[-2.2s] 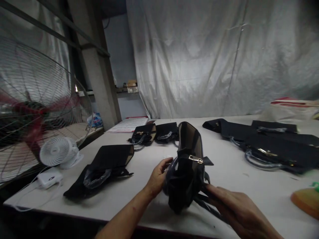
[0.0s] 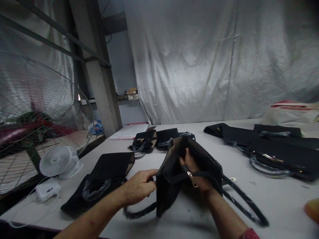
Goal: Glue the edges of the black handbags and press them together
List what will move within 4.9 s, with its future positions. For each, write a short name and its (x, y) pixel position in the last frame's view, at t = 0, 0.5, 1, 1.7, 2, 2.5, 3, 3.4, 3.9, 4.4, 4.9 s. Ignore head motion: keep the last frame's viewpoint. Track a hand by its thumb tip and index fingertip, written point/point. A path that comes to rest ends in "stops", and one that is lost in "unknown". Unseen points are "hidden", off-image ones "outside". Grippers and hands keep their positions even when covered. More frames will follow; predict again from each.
black handbag: (187, 173) (185, 186) (182, 189) (174, 194) (174, 196) (172, 192) (180, 194) (180, 192) (176, 190) (181, 187) (178, 188)
left hand: (152, 187)/(162, 186) (146, 171)/(148, 185) (146, 177)/(141, 186) (142, 179)/(152, 167) (144, 179)/(152, 167) (151, 168)/(149, 171) (151, 169)/(149, 174) (151, 168)/(149, 173) (161, 167)/(160, 163) (163, 161)/(164, 161) (162, 160)/(163, 161)

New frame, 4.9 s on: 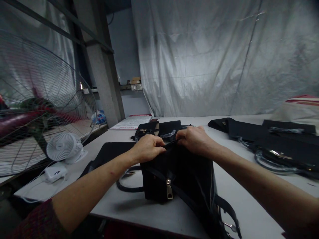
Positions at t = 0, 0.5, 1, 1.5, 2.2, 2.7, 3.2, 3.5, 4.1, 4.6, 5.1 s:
black handbag: (180, 178) (179, 177) (177, 178) (180, 179) (172, 175) (174, 174) (184, 166) (186, 165) (184, 166) stops
left hand: (165, 150)/(166, 152) (173, 144)/(173, 146) (172, 145)/(170, 148) (176, 145)/(173, 146) (152, 141)/(150, 144) (158, 154)/(174, 147) (170, 142)/(171, 143) (173, 138)/(171, 138) stops
right hand: (180, 141)/(178, 141) (181, 140)/(179, 140) (187, 139)/(185, 140) (189, 140)/(188, 143) (199, 139)/(199, 136) (199, 165)/(195, 152) (202, 154)/(204, 144) (205, 147)/(206, 143) (203, 144)/(201, 141) (194, 141)/(194, 143) (186, 139)/(188, 141)

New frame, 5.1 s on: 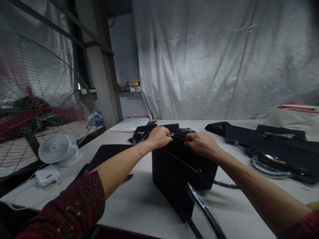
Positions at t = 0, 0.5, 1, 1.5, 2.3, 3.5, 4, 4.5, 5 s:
black handbag: (182, 171) (192, 174) (194, 176) (193, 176) (191, 176) (190, 179) (190, 179) (192, 178) (193, 179)
left hand: (170, 139)/(169, 140) (171, 149)/(169, 139) (169, 146)/(167, 142) (166, 144)/(166, 142) (162, 149)/(167, 143) (160, 151)/(163, 147) (161, 151)/(165, 148) (164, 145)/(162, 147) (169, 145)/(171, 141)
right hand: (185, 142)/(187, 144) (184, 145)/(186, 148) (186, 145)/(188, 149) (187, 145)/(185, 146) (178, 145)/(177, 147) (166, 145)/(169, 148) (168, 144)/(171, 147) (177, 137)/(176, 136) (182, 146)/(180, 143)

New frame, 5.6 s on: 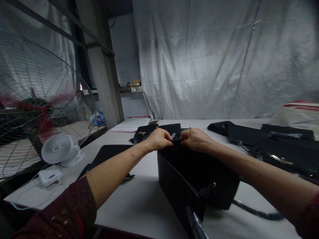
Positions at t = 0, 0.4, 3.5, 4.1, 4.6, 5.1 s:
black handbag: (194, 179) (194, 179) (177, 173) (174, 180) stops
left hand: (172, 145)/(172, 143) (171, 150)/(171, 143) (150, 165)/(152, 155) (153, 157)/(153, 156) (156, 157)/(157, 151) (156, 155)/(158, 153)
right hand: (183, 143)/(182, 143) (177, 145)/(175, 144) (222, 163)/(222, 163) (173, 152)/(173, 148) (171, 148)/(174, 153) (168, 146)/(172, 150)

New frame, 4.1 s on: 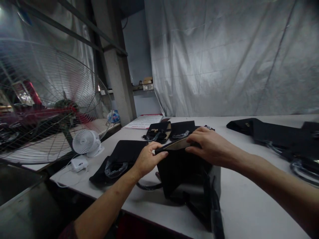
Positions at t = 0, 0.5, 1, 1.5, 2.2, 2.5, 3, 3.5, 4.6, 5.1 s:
black handbag: (188, 176) (189, 176) (189, 175) (190, 174) (191, 174) (190, 173) (191, 172) (190, 171) (196, 175) (195, 175)
left hand: (167, 153)/(166, 151) (169, 152)/(171, 147) (170, 151)/(172, 149) (171, 149)/(171, 150) (172, 150)/(172, 152) (173, 149)/(172, 150) (181, 144)/(182, 143) (184, 145)/(185, 145) (191, 141)/(190, 140) (190, 141)/(195, 137)
right hand: (187, 148)/(187, 145) (184, 145)/(188, 150) (181, 142)/(185, 147) (190, 141)/(192, 142) (190, 139)/(186, 137) (190, 140)/(187, 139) (204, 139)/(200, 135) (202, 138)/(196, 135) (209, 140)/(206, 136) (205, 137)/(203, 139)

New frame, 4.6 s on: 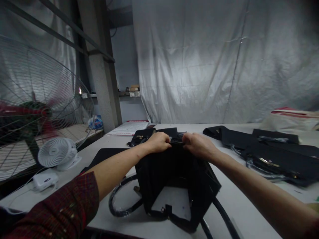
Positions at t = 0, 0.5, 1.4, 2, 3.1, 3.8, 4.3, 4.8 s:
black handbag: (175, 179) (174, 179) (173, 181) (172, 180) (166, 174) (172, 173) (173, 175) (170, 175)
left hand: (171, 147)/(170, 147) (171, 147)/(175, 143) (171, 147)/(175, 143) (177, 147)/(174, 146) (160, 154)/(172, 140) (172, 146)/(169, 146) (166, 142)/(166, 143) (162, 142)/(162, 143)
right hand: (186, 146)/(183, 142) (183, 143)/(181, 145) (179, 145)/(180, 146) (181, 141)/(179, 145) (188, 166)/(186, 153) (192, 155)/(194, 153) (191, 149)/(193, 148) (184, 146)/(185, 147)

